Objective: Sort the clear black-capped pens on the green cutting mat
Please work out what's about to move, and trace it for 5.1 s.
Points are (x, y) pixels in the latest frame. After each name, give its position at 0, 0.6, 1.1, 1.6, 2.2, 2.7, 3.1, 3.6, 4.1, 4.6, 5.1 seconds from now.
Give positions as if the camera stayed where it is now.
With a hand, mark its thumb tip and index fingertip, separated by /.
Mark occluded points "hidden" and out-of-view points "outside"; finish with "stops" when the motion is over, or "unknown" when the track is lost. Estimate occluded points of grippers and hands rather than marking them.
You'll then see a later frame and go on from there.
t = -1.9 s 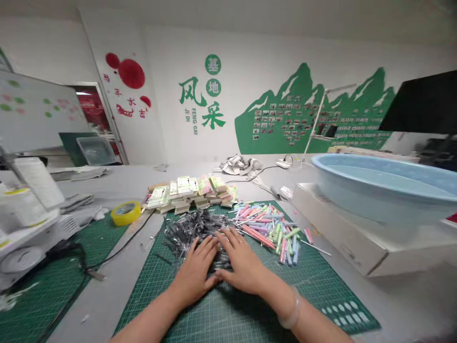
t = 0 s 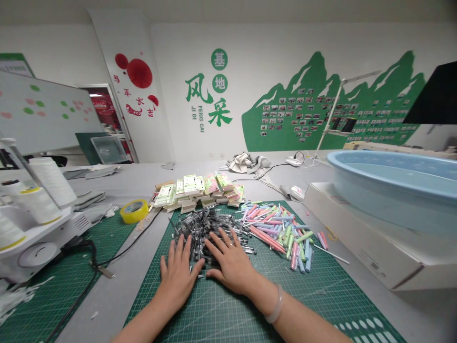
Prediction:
left hand: (200, 258)/(191, 236) (212, 247)/(201, 229) (187, 233)/(185, 220) (178, 233)/(171, 227) (190, 234)/(187, 224) (200, 240)/(197, 239) (196, 237)/(196, 240) (210, 231)/(212, 233) (199, 227)/(197, 230) (195, 220)/(196, 225) (193, 220)/(193, 222)

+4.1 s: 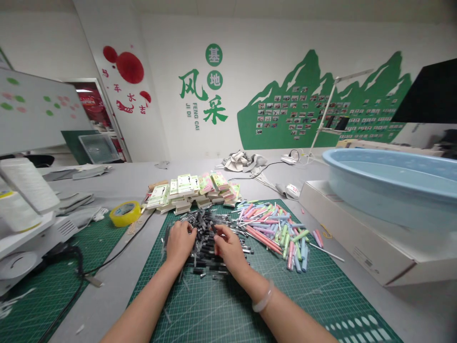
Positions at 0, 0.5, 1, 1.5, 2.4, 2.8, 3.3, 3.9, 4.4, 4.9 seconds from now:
left hand: (194, 229)/(192, 232) (189, 223)/(190, 228) (187, 223)/(187, 225) (183, 222)/(184, 223) (194, 225)/(199, 218) (186, 233)/(188, 234) (194, 238)/(196, 238) (197, 239)/(198, 239) (201, 231)/(201, 230) (201, 234)/(204, 232)
right hand: (216, 237)/(213, 230) (215, 238)/(212, 233) (215, 239)/(211, 235) (214, 241)/(209, 238) (215, 240)/(211, 234) (217, 238)/(215, 232) (217, 238)/(214, 233) stops

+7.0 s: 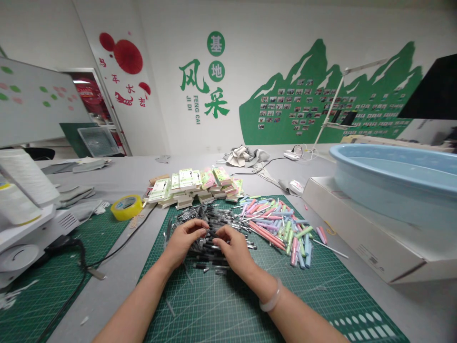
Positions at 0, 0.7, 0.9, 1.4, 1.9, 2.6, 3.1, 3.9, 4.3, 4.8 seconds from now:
clear black-capped pen: (211, 232) (211, 230) (211, 231) (210, 229) (205, 225) (158, 217) (167, 233) stops
left hand: (206, 231)/(208, 227) (207, 229)/(208, 222) (207, 229)/(208, 228) (208, 229)/(210, 227) (202, 223)/(204, 219) (160, 221)/(158, 222) (163, 225)/(161, 226) (169, 222)/(170, 220) (191, 229)/(189, 231) (195, 234)/(193, 234)
right hand: (215, 239)/(215, 239) (215, 238)/(214, 240) (215, 239)/(215, 241) (215, 238)/(213, 240) (215, 238)/(212, 240) (217, 237)/(214, 235) (217, 238)/(213, 237) (203, 277)/(201, 272) (208, 267)/(206, 266) (221, 242)/(218, 241)

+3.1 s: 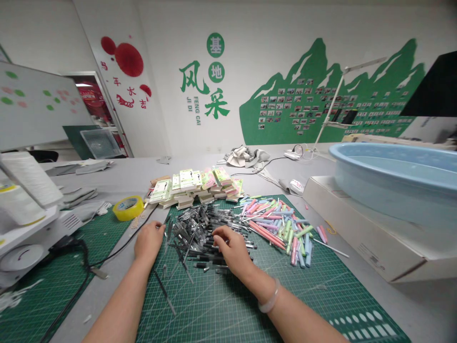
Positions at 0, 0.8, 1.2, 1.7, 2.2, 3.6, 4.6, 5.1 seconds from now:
clear black-capped pen: hidden hidden hidden hidden hidden (199, 247) (203, 241) (185, 229)
left hand: (164, 225)/(162, 226) (170, 222)/(170, 221) (191, 229)/(189, 230) (195, 234)/(193, 234) (194, 231)/(191, 235) (201, 226)/(201, 233) (197, 224)/(197, 226) (182, 221)/(182, 222)
right hand: (217, 237)/(213, 237) (203, 276)/(201, 271) (208, 266)/(206, 265) (221, 241)/(218, 240) (197, 332)/(192, 320) (220, 245)/(218, 242) (224, 243)/(220, 240) (224, 243)/(219, 240)

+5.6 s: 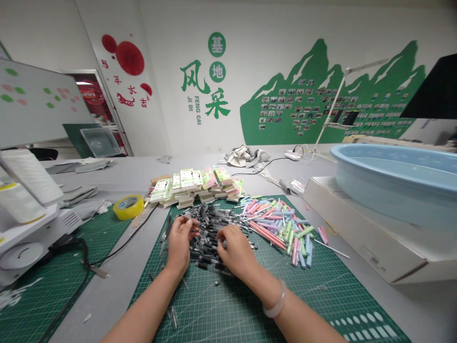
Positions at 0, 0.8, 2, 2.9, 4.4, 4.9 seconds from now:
clear black-capped pen: (191, 224) (219, 230) (210, 229) (213, 231) stops
left hand: (194, 221)/(193, 220) (216, 236)/(215, 236) (201, 221)/(202, 220) (208, 226)/(209, 224) (209, 226)/(213, 221) (209, 227)/(214, 223)
right hand: (224, 243)/(219, 241) (233, 232)/(232, 228) (223, 239)/(223, 238) (220, 240)/(221, 238) (216, 238)/(215, 246) (215, 239)/(215, 246)

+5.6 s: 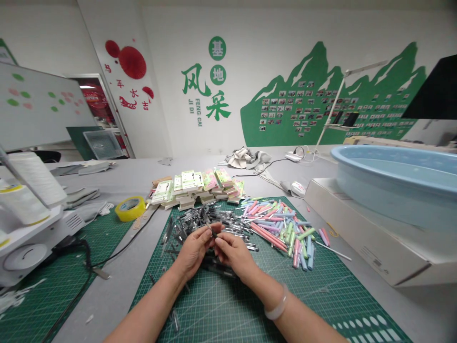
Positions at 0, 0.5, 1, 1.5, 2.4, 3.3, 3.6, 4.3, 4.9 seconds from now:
clear black-capped pen: (213, 235) (207, 230) (168, 210) (168, 224) hidden (169, 225) (169, 225) hidden hidden
clear black-capped pen: hidden hidden hidden (214, 272) (214, 272) (193, 290) (198, 278) (203, 257) (202, 257)
thin pen refill: hidden hidden hidden hidden hidden (195, 246) (193, 237) (186, 228) (190, 231)
left hand: (213, 231)/(219, 226) (203, 223)/(206, 217) (174, 215)/(171, 212) (168, 226)/(166, 225) (179, 225)/(177, 228) (194, 239)/(192, 243) (194, 225)/(190, 231) (182, 215)/(182, 221) (180, 214)/(179, 219)
right hand: (216, 239)/(214, 246) (215, 245)/(213, 247) (219, 240)/(216, 241) (222, 241)/(217, 240) (221, 254)/(220, 249) (204, 299)/(201, 295) (209, 288)/(205, 283) (212, 254)/(215, 254) (212, 254)/(215, 254)

